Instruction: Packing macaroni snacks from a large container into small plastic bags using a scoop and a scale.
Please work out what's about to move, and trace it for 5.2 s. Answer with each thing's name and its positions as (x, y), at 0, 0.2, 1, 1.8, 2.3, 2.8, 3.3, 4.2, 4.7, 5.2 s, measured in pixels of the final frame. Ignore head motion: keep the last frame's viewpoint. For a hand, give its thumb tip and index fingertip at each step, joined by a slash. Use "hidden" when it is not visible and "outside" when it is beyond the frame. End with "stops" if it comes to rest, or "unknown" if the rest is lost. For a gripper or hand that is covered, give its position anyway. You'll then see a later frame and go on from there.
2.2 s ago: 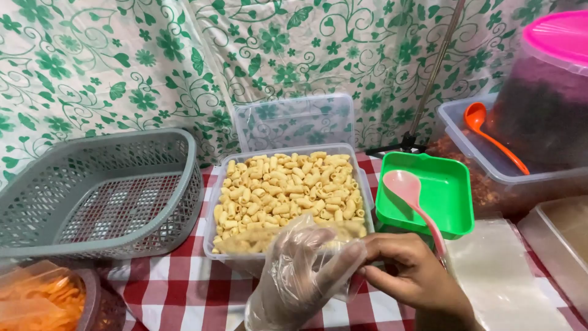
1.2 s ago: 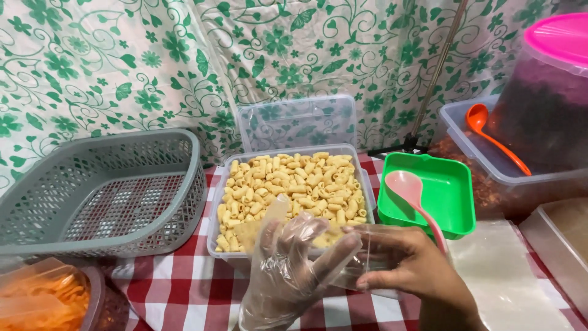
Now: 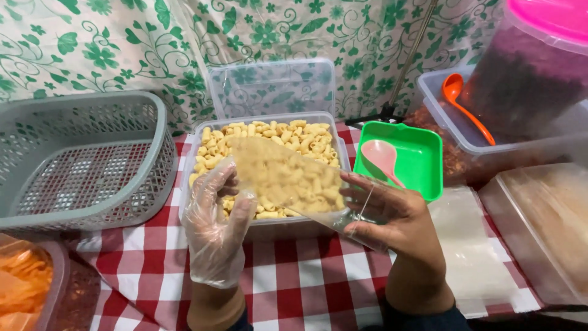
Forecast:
clear plastic bag: (303, 188) (305, 188) (302, 186) (308, 211) (306, 213) (304, 211) (312, 200) (301, 208) stops
left hand: (254, 200)/(234, 168) (255, 195)/(232, 169) (250, 182)/(245, 178) (250, 204)/(237, 219) (228, 194)/(233, 191) (224, 193)/(227, 201) (237, 200)/(245, 200) (231, 197)/(224, 180) (223, 190)/(225, 193) (225, 191)/(226, 189)
right hand: (344, 234)/(350, 181) (343, 233)/(348, 181) (333, 231)/(338, 176) (360, 247)/(355, 195) (356, 253)/(345, 196) (357, 255)/(350, 198) (372, 249)/(371, 190) (349, 252)/(348, 199) (342, 252)/(341, 203) (345, 253)/(346, 199)

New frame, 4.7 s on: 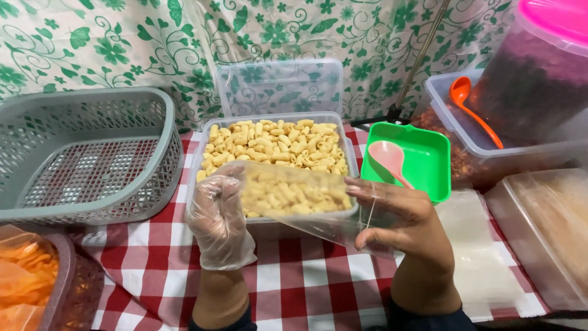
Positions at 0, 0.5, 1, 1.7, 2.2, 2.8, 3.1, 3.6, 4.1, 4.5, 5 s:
clear plastic bag: (311, 201) (313, 198) (317, 188) (313, 170) (284, 202) (299, 261) (278, 283) (296, 229) (323, 228) (321, 233) (229, 254)
left hand: (237, 180)/(238, 184) (239, 181)/(239, 180) (254, 188)/(251, 180) (323, 216)/(288, 200) (347, 242)/(349, 220) (324, 252)/(330, 229) (324, 267)/(319, 229) (302, 261)/(309, 200) (319, 252)/(323, 192) (311, 255)/(325, 200) (226, 290)/(251, 211)
right hand: (353, 246)/(352, 197) (355, 246)/(358, 193) (366, 239)/(371, 184) (345, 222)/(363, 175) (328, 253)/(331, 215) (402, 301)/(394, 281) (480, 247)/(466, 238) (438, 204)/(432, 190) (366, 201)/(360, 174) (369, 198)/(354, 174) (362, 194)/(354, 168)

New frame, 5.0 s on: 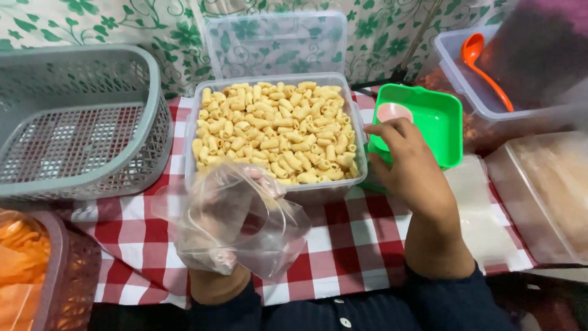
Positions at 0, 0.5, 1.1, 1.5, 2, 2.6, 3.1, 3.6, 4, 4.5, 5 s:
clear plastic bag: (243, 223) (220, 226) (267, 225) (278, 223) (258, 216) (266, 208) (274, 203) (268, 204) (274, 209) (272, 211) (284, 209)
pink plastic scoop: (395, 114) (395, 114) (391, 124) (353, 149) (322, 151) (339, 124) (349, 127) (323, 121) (356, 115) (329, 140) (324, 148)
left hand: (243, 261)/(264, 177) (209, 268)/(237, 174) (252, 259)/(267, 168) (267, 250)/(280, 168) (243, 246)/(255, 163) (281, 218)/(273, 173) (294, 210)/(283, 183) (281, 215)/(283, 155) (289, 228)/(283, 157) (290, 232)/(281, 165) (301, 226)/(291, 164)
right hand: (372, 158)/(365, 129) (424, 133)/(430, 114) (439, 137)/(423, 120) (385, 147)/(397, 161) (344, 161)/(342, 155) (382, 135)/(383, 130) (398, 125)/(392, 111) (385, 150)/(387, 143) (381, 124)/(385, 127) (350, 152)/(356, 152) (341, 159)/(337, 153)

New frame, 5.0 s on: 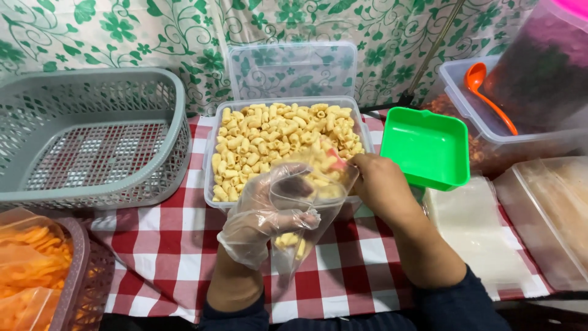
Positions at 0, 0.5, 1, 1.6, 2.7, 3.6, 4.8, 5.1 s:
clear plastic bag: (303, 213) (310, 202) (317, 201) (314, 201) (311, 204) (311, 209) (292, 211) (290, 213)
pink plastic scoop: (337, 163) (339, 157) (343, 156) (341, 155) (340, 155) (336, 156) (357, 138) (354, 143)
left hand: (320, 229)/(309, 173) (323, 217)/(317, 164) (332, 214)/(327, 164) (329, 215)/(328, 164) (330, 220)/(328, 167) (329, 222)/(331, 164) (312, 215)/(300, 159) (311, 209)/(299, 151)
right hand: (353, 174)/(349, 168) (356, 168)/(351, 163) (359, 167)/(356, 164) (361, 169)/(358, 165) (360, 169)/(356, 165) (361, 166)/(357, 160) (401, 147)/(394, 139) (403, 147)/(398, 143)

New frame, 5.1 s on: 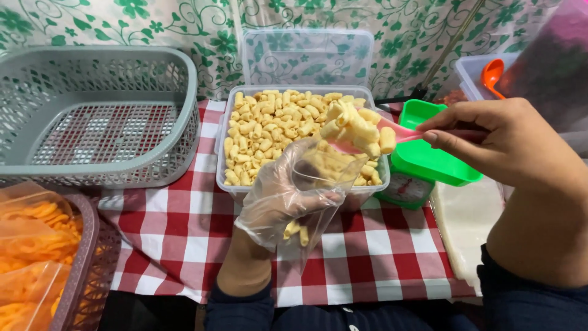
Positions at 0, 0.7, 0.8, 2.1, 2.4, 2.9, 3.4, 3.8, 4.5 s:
clear plastic bag: (314, 200) (305, 194) (304, 194) (308, 189) (313, 197) stops
pink plastic scoop: (379, 134) (357, 118) (354, 118) (369, 100) (390, 127) (370, 149) (354, 148) (367, 140) (396, 137)
left hand: (339, 197)/(324, 140) (334, 186)/(309, 128) (332, 186)/(305, 129) (331, 186)/(310, 130) (334, 197)/(318, 138) (337, 206)/(319, 144) stops
right hand: (430, 141)/(424, 136) (401, 110)/(395, 104) (396, 108)/(389, 102) (417, 114)/(427, 117) (430, 146)/(427, 135) (392, 161)/(398, 167) (375, 159)/(380, 165) (391, 156)/(393, 155) (426, 154)/(424, 159)

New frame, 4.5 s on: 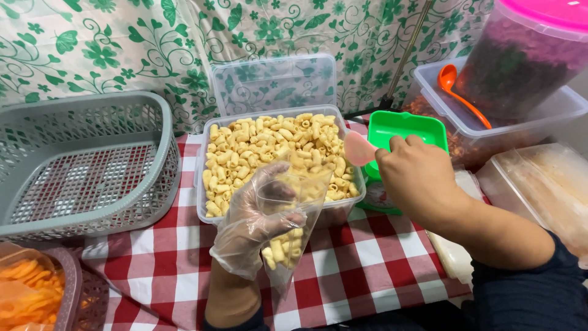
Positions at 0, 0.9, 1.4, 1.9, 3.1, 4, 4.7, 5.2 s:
clear plastic bag: (289, 219) (291, 218) (290, 219) (292, 222) (321, 222) (320, 222) (319, 223) (325, 216)
pink plastic scoop: (363, 150) (332, 170) (332, 173) (328, 172) (330, 159) stops
left hand: (306, 229)/(283, 167) (307, 228)/(287, 169) (306, 227)/(285, 168) (310, 226)/(288, 170) (329, 219)/(320, 173) (327, 236)/(306, 173) (334, 234)/(309, 176) (342, 227)/(319, 164)
right hand: (392, 162)/(392, 168) (351, 183)/(351, 181) (350, 185)/(348, 183) (350, 185)/(345, 179) (353, 170)/(348, 164) stops

